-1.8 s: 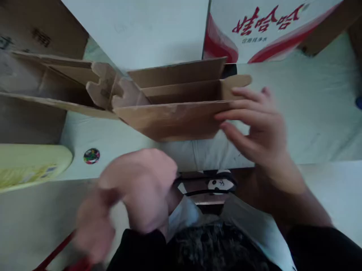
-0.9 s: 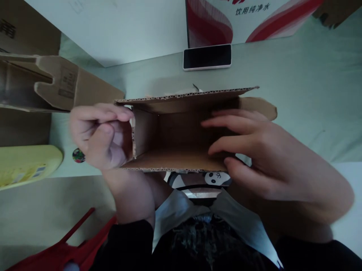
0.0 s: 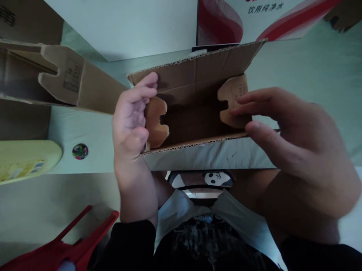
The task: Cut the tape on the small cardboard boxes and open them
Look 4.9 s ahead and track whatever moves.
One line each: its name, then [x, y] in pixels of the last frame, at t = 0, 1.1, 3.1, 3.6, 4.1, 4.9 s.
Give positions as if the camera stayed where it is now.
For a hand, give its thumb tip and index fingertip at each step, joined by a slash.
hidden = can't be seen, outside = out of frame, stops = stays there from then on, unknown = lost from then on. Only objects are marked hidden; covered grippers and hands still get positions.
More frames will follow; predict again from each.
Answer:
small brown cardboard box: [195, 105] [199, 112] [191, 85] [208, 79] [208, 103] [177, 105]
left hand: [148, 137]/[155, 98] [150, 108]/[145, 111] [152, 141]/[136, 94] [149, 131]/[151, 98] [174, 135]/[177, 138] [163, 126]/[163, 107]
right hand: [238, 126]/[234, 110] [231, 108]/[271, 39] unknown

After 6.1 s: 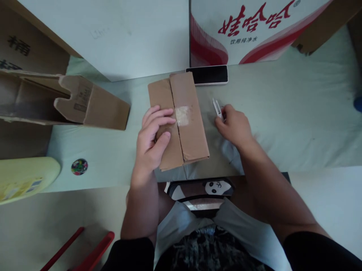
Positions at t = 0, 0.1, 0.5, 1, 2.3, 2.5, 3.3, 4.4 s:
small brown cardboard box: [179, 120] [180, 121] [209, 142] [210, 138] [198, 139] stops
white utility knife: [218, 111] [225, 105] [310, 81] [290, 148] [250, 160] [251, 161] [250, 164] [251, 166]
left hand: [173, 133]/[176, 125] [174, 134]/[177, 124] [202, 158]/[208, 146] [200, 149]/[206, 137] [192, 145]/[194, 137] stops
right hand: [217, 118]/[218, 116] [219, 111]/[223, 105] [277, 90]/[267, 85] [232, 129]/[235, 129] [207, 141]/[214, 137] [209, 143]/[215, 138] [205, 144]/[213, 141] [210, 147]/[214, 143]

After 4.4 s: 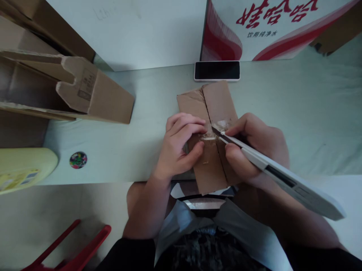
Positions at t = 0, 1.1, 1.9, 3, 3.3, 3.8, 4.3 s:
white utility knife: [275, 172] [276, 174] [285, 176] [328, 149] [341, 141] [240, 121] hidden

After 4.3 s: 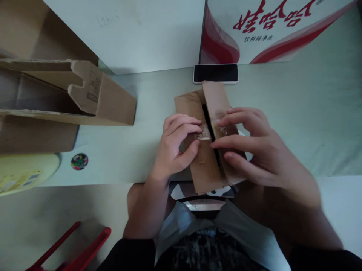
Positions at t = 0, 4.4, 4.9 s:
small brown cardboard box: [210, 138] [198, 194] [203, 189]
right hand: [226, 151]/[216, 149] [250, 143]/[225, 130] [260, 125]/[263, 130]

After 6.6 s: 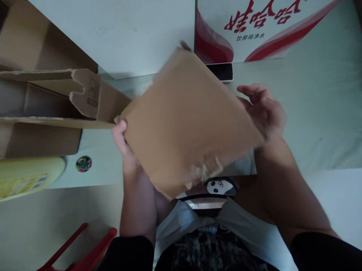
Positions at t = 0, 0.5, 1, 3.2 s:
small brown cardboard box: [189, 124] [192, 120] [184, 106] [171, 119]
left hand: [123, 120]/[141, 114] [131, 117]/[140, 113] [119, 119]/[140, 113] unknown
right hand: [256, 98]/[250, 94] [222, 109]/[230, 101] [234, 123]/[234, 117] [226, 109]/[228, 113]

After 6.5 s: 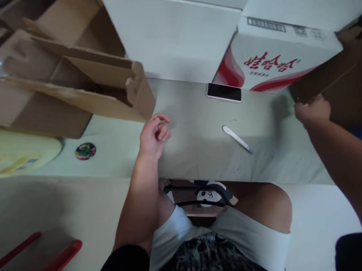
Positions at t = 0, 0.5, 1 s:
small brown cardboard box: [335, 81] [257, 109] [257, 109]
small brown cardboard box: [85, 81] [105, 83] [201, 113]
left hand: [161, 110]/[167, 122] [80, 127]/[94, 138] [68, 116]/[88, 128]
right hand: [298, 104]/[298, 93] [118, 112]/[107, 80] [217, 136]/[214, 140]

